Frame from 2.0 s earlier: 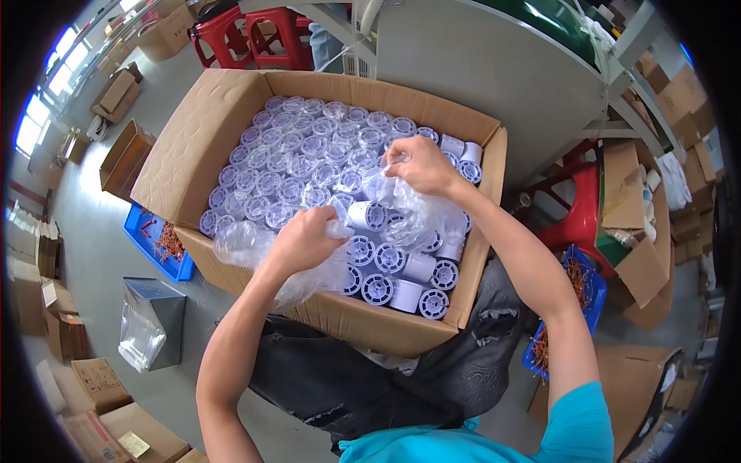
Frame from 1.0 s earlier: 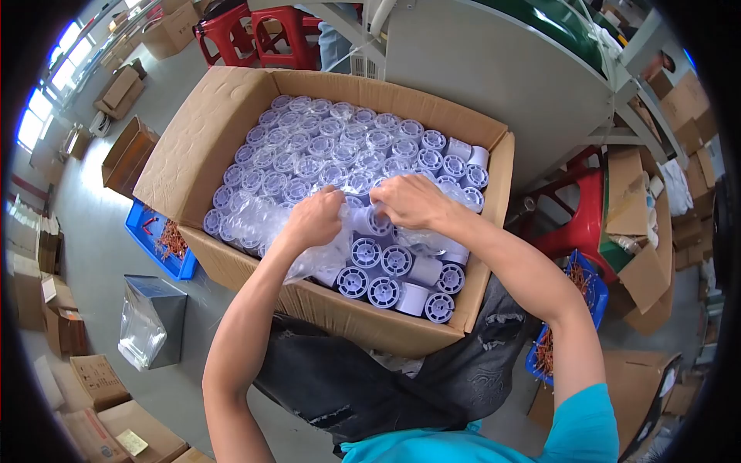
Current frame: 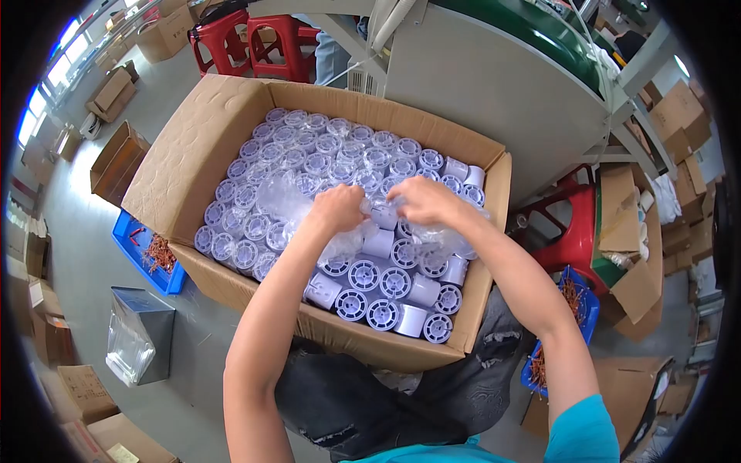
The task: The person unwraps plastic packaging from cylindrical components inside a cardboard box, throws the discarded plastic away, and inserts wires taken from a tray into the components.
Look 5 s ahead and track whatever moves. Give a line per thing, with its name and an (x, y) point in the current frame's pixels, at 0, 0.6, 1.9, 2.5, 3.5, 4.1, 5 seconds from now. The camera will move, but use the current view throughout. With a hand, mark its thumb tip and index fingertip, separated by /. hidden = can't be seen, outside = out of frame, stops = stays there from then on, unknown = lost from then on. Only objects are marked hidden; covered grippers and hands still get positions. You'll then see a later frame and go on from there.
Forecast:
crumpled clear plastic wrap: (442, 236) (431, 230) (435, 201) (451, 216) (437, 192) (434, 178) (416, 146)
crumpled clear plastic wrap: (310, 218) (309, 227) (336, 201) (324, 173) (346, 167) (346, 155) (383, 143)
left hand: (366, 217)/(357, 200) (347, 201)/(349, 194) (367, 164)/(368, 158) (384, 163)/(373, 150) (370, 141)/(367, 133) (382, 142)/(380, 135) (404, 94)/(403, 93)
right hand: (402, 209)/(394, 194) (401, 200)/(401, 192) (403, 160)/(405, 152) (416, 178)/(401, 168) (415, 139)/(416, 137) (436, 117)/(431, 112) (423, 99)/(429, 103)

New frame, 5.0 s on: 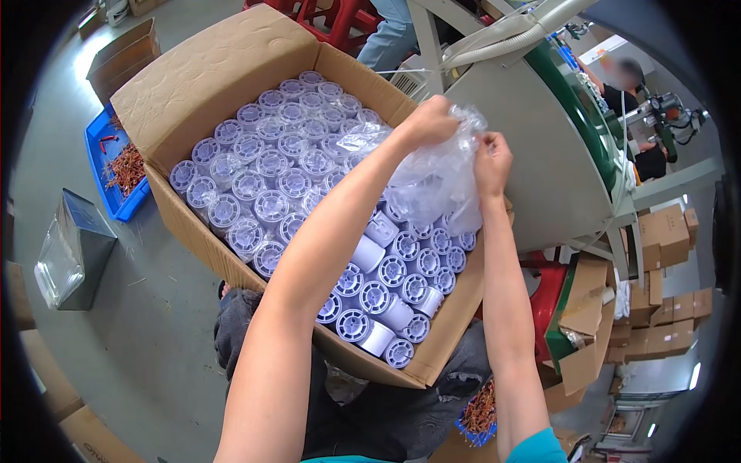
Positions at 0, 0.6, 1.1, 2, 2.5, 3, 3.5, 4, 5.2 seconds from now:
crumpled clear plastic wrap: (446, 174) (468, 210) (433, 178) (476, 184) (468, 179) (378, 219) (283, 267) (291, 271) (338, 258)
left hand: (460, 121)/(455, 119) (515, 143)/(499, 133) (419, 128)/(432, 143) (501, 255)/(512, 230) (463, 198)/(489, 179) (358, 176)/(351, 153) (226, 239)/(226, 222) (239, 251)/(242, 245) (225, 238)/(220, 219)
right hand: (473, 135)/(476, 141) (504, 146)/(488, 134) (452, 149)/(457, 146) (470, 172)/(442, 154) (463, 160)/(443, 150) (382, 201)/(382, 200) (277, 276)/(278, 263) (288, 275)/(281, 266) (337, 247)/(335, 235)

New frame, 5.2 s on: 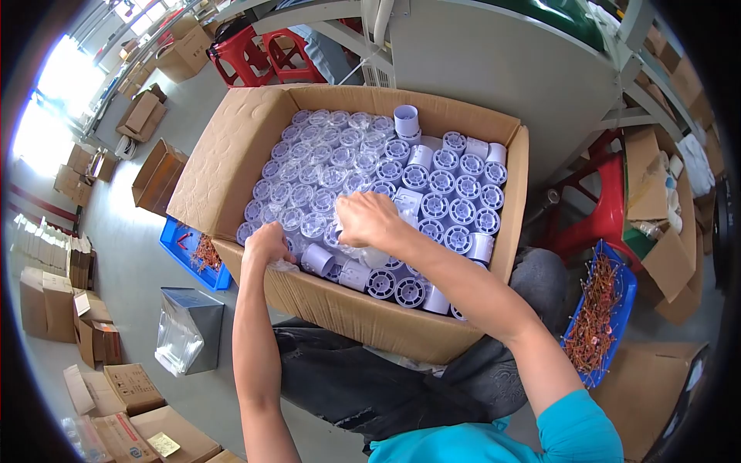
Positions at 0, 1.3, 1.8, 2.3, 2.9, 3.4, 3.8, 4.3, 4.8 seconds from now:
crumpled clear plastic wrap: (364, 241) (357, 246) (357, 195) (374, 220) (385, 210) (373, 218) (381, 226) (372, 226) (351, 218)
clear plastic bags: (281, 259) (305, 254) (295, 245) (302, 234) (314, 240) (314, 217) (281, 170) (313, 215) (323, 222)
left hand: (289, 262)/(281, 251) (313, 234)/(308, 224) (298, 220)/(291, 218) (309, 195)/(306, 185) (327, 207)/(320, 204) (309, 188)/(303, 186) (253, 162)/(258, 159) (330, 180)/(301, 172) (335, 190)/(329, 178)
right hand: (357, 232)/(356, 225) (339, 241)/(336, 231) (350, 163)/(343, 161) (367, 201)/(368, 197) (351, 203)/(351, 197) (354, 198)/(354, 193) (356, 216)/(348, 206) (359, 216)/(351, 215) (338, 208)/(340, 205)

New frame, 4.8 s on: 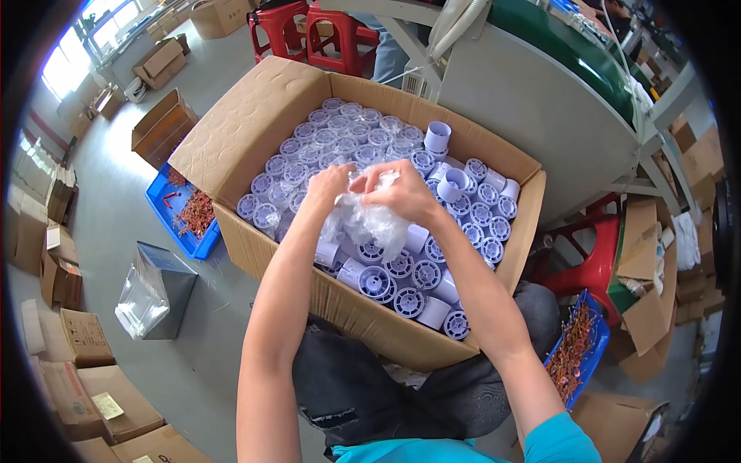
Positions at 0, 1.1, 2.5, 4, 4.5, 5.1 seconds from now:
crumpled clear plastic wrap: (377, 215) (395, 204) (413, 194) (454, 134) (422, 178) (428, 174)
clear plastic bags: (333, 214) (347, 203) (362, 184) (356, 129) (348, 161) (371, 157)
left hand: (354, 185)/(350, 172) (358, 168)/(349, 162) (372, 160)/(360, 154) (340, 115)/(340, 117) (384, 145)/(376, 135) (378, 134)/(374, 129)
right hand: (367, 203)/(369, 200) (385, 176)/(390, 172) (406, 174)/(397, 170) (470, 122)/(469, 123) (405, 156)/(405, 147) (412, 153)/(421, 144)

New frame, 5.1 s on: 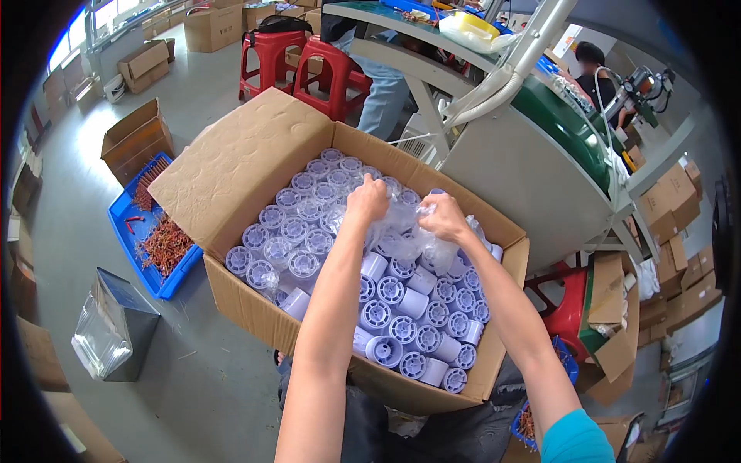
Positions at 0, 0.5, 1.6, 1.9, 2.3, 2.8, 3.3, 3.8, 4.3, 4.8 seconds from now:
crumpled clear plastic wrap: (431, 243) (428, 247) (446, 223) (422, 233) (419, 233) (421, 204) (418, 222) (413, 220) (379, 198) (369, 183)
clear plastic bags: (373, 220) (381, 182) (404, 188) (372, 166) (345, 181) (363, 198) (368, 171) (373, 173) (338, 172) (332, 155)
left hand: (383, 197)/(378, 191) (371, 143)/(361, 142) (406, 158)/(399, 160) (368, 140)/(362, 136) (338, 159)/(338, 148) (365, 177)/(364, 174) (358, 149)/(357, 141) (378, 133)/(375, 124) (333, 160)/(334, 158) (340, 135)/(338, 129)
right hand: (418, 221)/(426, 213) (404, 222)/(407, 209) (437, 197)/(432, 189) (409, 205)/(411, 197) (415, 205)/(415, 202) (420, 167)/(426, 163) (414, 190)/(406, 180) (401, 195)/(400, 185) (362, 171)/(359, 162) (364, 152)/(362, 143)

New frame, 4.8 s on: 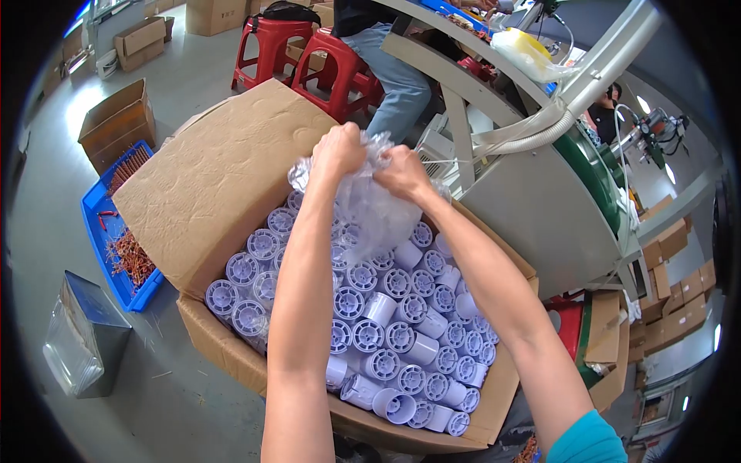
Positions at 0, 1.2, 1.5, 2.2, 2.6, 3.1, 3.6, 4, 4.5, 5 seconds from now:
crumpled clear plastic wrap: (382, 211) (406, 237) (402, 251) (406, 226) (425, 261) (401, 274) (440, 262) (373, 273) (370, 258) (387, 250)
clear plastic bags: (342, 171) (319, 184) (309, 178) (312, 193) (311, 197) (328, 204) (288, 233) (279, 240) (279, 234) (324, 175)
left hand: (354, 148)/(351, 141) (338, 170)/(343, 160) (335, 160)/(335, 152) (352, 196)/(351, 184) (342, 201)/(346, 193) (355, 179)/(354, 166) (300, 203)/(296, 197) (292, 212)/(291, 201) (301, 216)/(301, 204) (310, 144)/(299, 148)
right hand: (380, 173)/(377, 161) (399, 198)/(391, 185) (372, 226)/(373, 213) (405, 178)/(405, 168) (397, 227)/(394, 212) (373, 247)/(369, 230) (432, 219)/(431, 207) (357, 239)/(345, 226) (349, 233)/(346, 224) (369, 210)/(358, 193)

